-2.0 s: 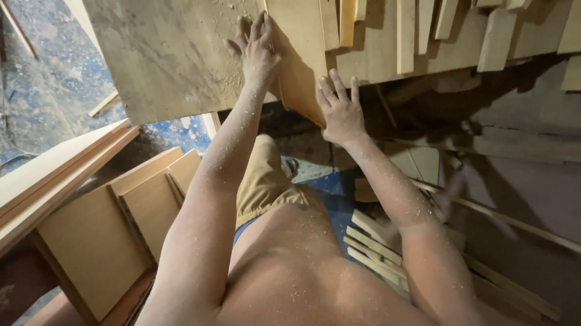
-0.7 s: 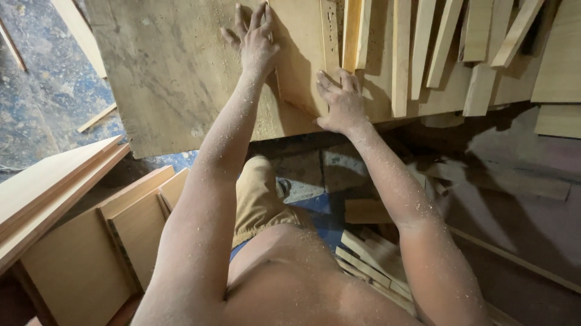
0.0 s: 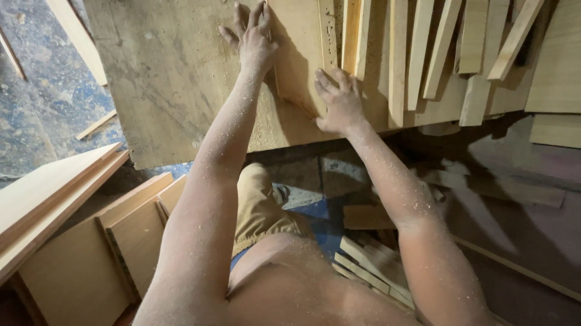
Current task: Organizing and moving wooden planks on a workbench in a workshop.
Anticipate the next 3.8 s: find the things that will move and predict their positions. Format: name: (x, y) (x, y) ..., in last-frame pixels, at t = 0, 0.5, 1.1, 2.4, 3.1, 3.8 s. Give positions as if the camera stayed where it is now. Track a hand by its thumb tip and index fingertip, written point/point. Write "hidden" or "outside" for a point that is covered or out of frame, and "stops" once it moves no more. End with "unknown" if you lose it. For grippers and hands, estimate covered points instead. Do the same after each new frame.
wide wooden plank: (297, 51) (297, 52) (298, 79) (373, 219) (303, 159) (304, 147)
left hand: (267, 47)/(266, 2) (271, 57)/(267, 12) (285, 104)/(277, 72) (365, 239)/(346, 222) (309, 178)/(284, 152) (316, 152)/(281, 123)
right hand: (315, 124)/(313, 81) (310, 148)/(315, 87) (328, 157)/(319, 137) (362, 257)/(360, 247) (327, 229)/(332, 214) (321, 208)/(324, 193)

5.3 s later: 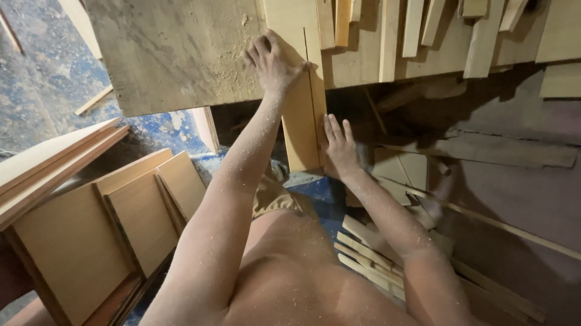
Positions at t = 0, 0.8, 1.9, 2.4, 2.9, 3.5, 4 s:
wide wooden plank: (298, 80) (294, 62) (290, 41) (290, 30) (288, 24) stops
left hand: (313, 66)/(268, 31) (319, 76)/(270, 36) (313, 50)/(262, 5) (310, 40)/outside (306, 26)/outside (305, 20)/outside (308, 18)/outside
right hand: (346, 139)/(327, 124) (326, 136)/(319, 105) (322, 112)/(312, 66) (321, 105)/(313, 58) (320, 97)/(313, 50) (324, 87)/(313, 46) (325, 86)/(313, 44)

